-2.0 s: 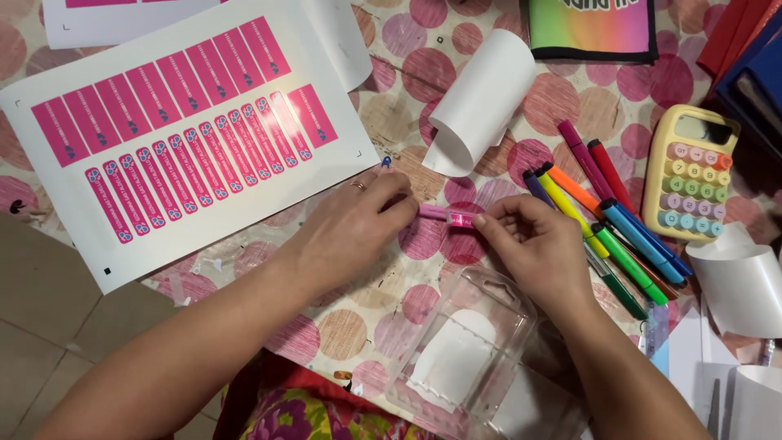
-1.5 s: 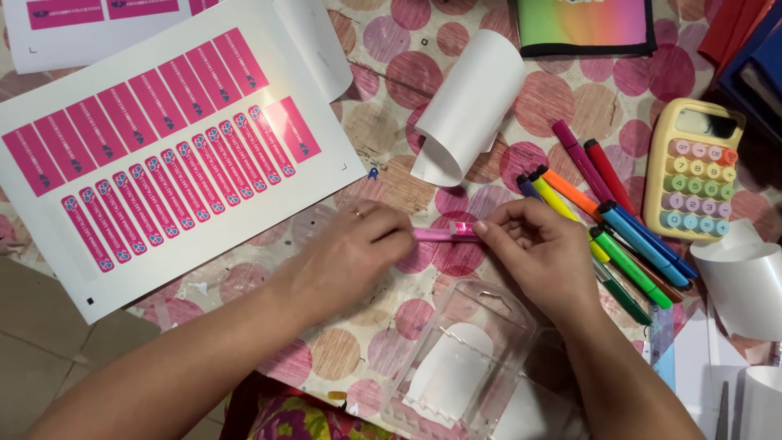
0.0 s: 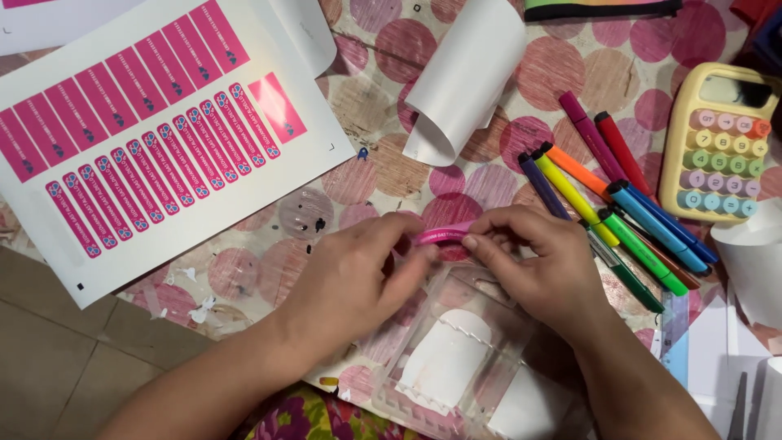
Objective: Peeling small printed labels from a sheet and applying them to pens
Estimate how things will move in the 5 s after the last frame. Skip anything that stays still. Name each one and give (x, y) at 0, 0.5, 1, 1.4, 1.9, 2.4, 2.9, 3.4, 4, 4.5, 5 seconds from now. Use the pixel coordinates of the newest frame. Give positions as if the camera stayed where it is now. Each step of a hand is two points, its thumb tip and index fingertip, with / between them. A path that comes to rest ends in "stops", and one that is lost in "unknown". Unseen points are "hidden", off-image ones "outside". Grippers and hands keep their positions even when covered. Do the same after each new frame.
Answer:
narrow pink name label: (445, 236) (447, 252) (454, 246) (453, 235) (449, 237) (441, 257) (444, 243) (440, 229) (441, 232) (440, 230) (440, 224)
left hand: (430, 253)/(426, 230) (417, 263)/(418, 250) (422, 260)/(419, 249) (425, 237)/(420, 219) (417, 257)/(416, 239) (409, 263)/(412, 218) (412, 252)/(410, 232) (400, 238)/(400, 212) (409, 239)/(399, 214) (413, 236)/(405, 217) (413, 231)/(402, 214)
right hand: (467, 242)/(470, 232) (481, 250)/(479, 239) (488, 242)/(490, 240) (486, 220)/(488, 221) (486, 226)/(489, 225) (476, 248)/(475, 216) (473, 235)/(467, 217) (475, 217)/(470, 207) (469, 223)/(468, 212) (469, 222)/(466, 210) (470, 214)/(469, 206)

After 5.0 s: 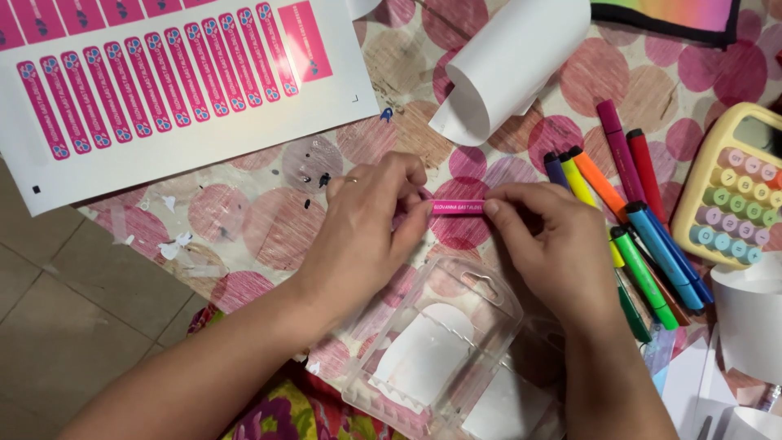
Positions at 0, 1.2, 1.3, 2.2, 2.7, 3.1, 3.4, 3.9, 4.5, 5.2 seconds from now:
right hand: (490, 205)/(488, 197) (489, 199)/(488, 198) (489, 200)/(488, 193) (488, 202)/(487, 202) (486, 203)/(488, 199) (485, 204)/(488, 199) (486, 204)/(488, 200) (483, 209)/(488, 207) (511, 197)/(505, 189) (487, 215)/(489, 207)

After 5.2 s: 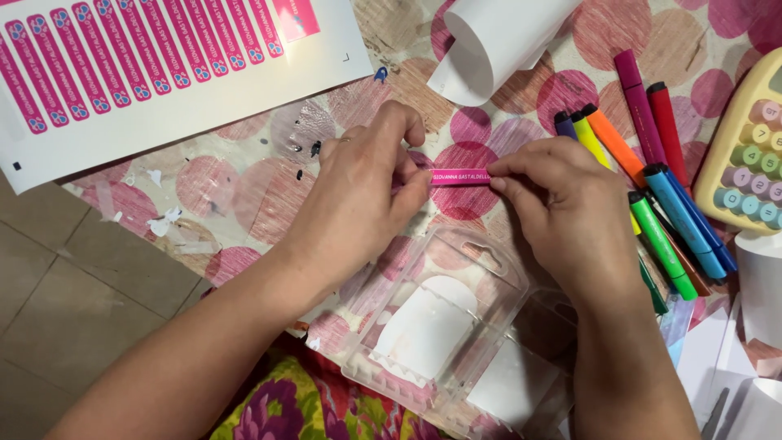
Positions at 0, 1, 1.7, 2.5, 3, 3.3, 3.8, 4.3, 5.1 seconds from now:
pink felt-tip marker: (447, 178) (447, 177) (448, 194) (467, 184) (461, 191) (452, 192) (446, 192) stops
narrow pink name label: (461, 177) (462, 177) hidden hidden (497, 198) (488, 196) (480, 193) stops
left hand: (423, 175)/(418, 150) (407, 179)/(405, 169) (442, 201)/(439, 180) (428, 194)/(431, 175) (438, 197)/(438, 179) (433, 193)/(433, 181) (433, 193)/(426, 187) (423, 195)/(420, 163) (428, 192)/(423, 162)
right hand: (493, 178)/(494, 168) (495, 177)/(493, 166) (467, 195)/(456, 192) unknown

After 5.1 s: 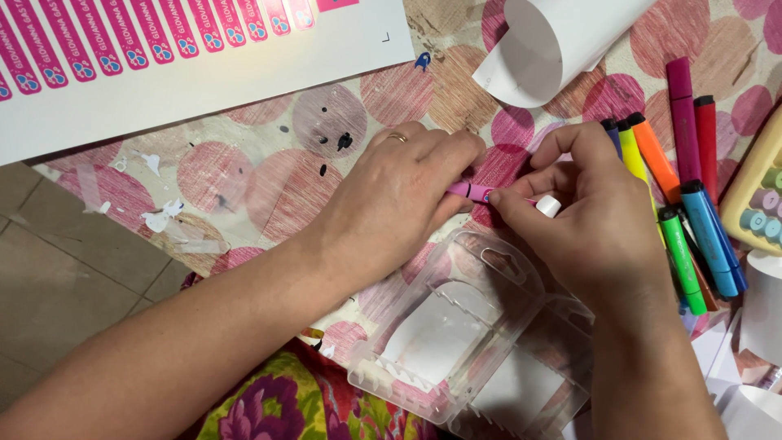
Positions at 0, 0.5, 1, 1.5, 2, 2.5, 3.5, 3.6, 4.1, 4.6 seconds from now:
pink felt-tip marker: (486, 196) (487, 191) (501, 196) (505, 198) (507, 197) (506, 193) stops
left hand: (471, 195)/(472, 163) (457, 223)/(476, 200) (456, 212)/(477, 201) (457, 213)/(471, 207) (462, 213)/(476, 205) (465, 212)/(479, 203) (446, 195)/(481, 190) (450, 192)/(479, 192) (448, 195)/(479, 190) (454, 199)/(474, 195)
right hand: (504, 196)/(536, 170) (500, 198)/(533, 173) (502, 224)/(524, 187) (570, 207)/(566, 192) (568, 199)/(619, 197) (569, 195)/(619, 209) (562, 191)/(616, 198) (561, 195)/(618, 197) (562, 195)/(619, 203) (566, 192)/(622, 194)

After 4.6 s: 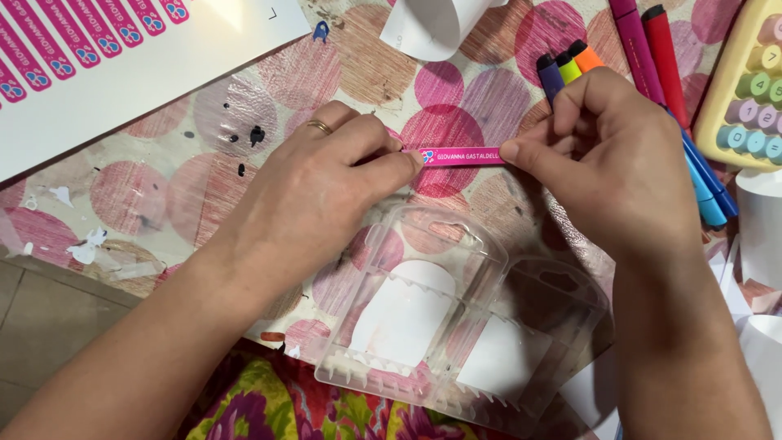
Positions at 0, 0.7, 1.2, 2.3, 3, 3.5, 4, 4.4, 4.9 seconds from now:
pink felt-tip marker: (442, 156) (453, 156) (445, 155) (452, 154) (452, 155) (454, 158) (450, 175) (451, 189) (452, 170)
narrow pink name label: (470, 156) (469, 155) (459, 154) (466, 153) (461, 155) (471, 157) (467, 176) (463, 191) (461, 172)
left hand: (385, 179)/(404, 171) (393, 180)/(406, 173) (385, 193)/(402, 169) (385, 164)/(393, 155) (390, 166)/(392, 156) (385, 169)/(391, 162) (404, 176)/(406, 157) (389, 176)/(397, 164) (402, 180)/(393, 185)
right hand: (510, 149)/(565, 140) (523, 173)/(526, 163) (474, 160)/(472, 145) (498, 161)/(502, 137) (459, 165)/(462, 149) (499, 170)/(497, 143) (518, 198)/(525, 159) (505, 194)/(513, 177) (510, 178)/(510, 153)

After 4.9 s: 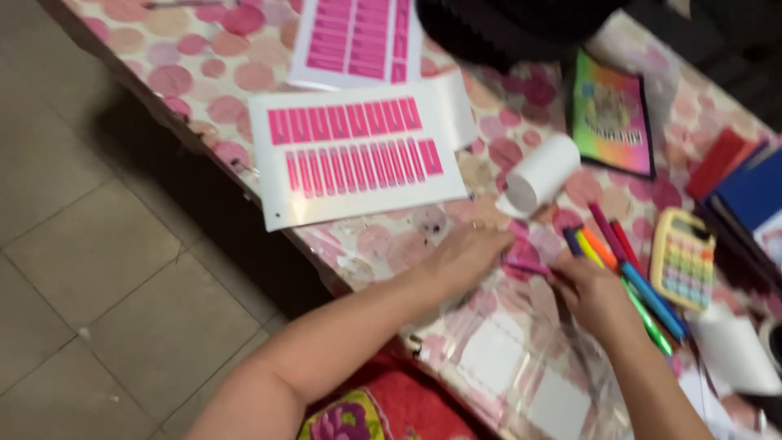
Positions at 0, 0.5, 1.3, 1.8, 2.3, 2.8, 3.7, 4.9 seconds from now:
pink felt-tip marker: (523, 265) (576, 325) (480, 329) (480, 324) (481, 325) (474, 332) stops
narrow pink name label: (528, 266) (582, 336) (474, 337) (475, 334) (475, 337) (469, 326) (480, 322) (485, 319)
left hand: (507, 255)/(498, 261) (556, 296)/(562, 292) (458, 374)/(457, 358) (462, 374)/(461, 366) (460, 381)/(456, 364) (461, 312)/(460, 305) (456, 376)/(461, 368) (537, 265)/(544, 261)
right hand: (551, 281)/(550, 269) (612, 378)/(612, 358) (488, 302)/(494, 293) (486, 302)/(494, 287) (478, 303)/(498, 281) (481, 382)/(485, 325) (486, 307)/(493, 286) (590, 292)/(599, 285)

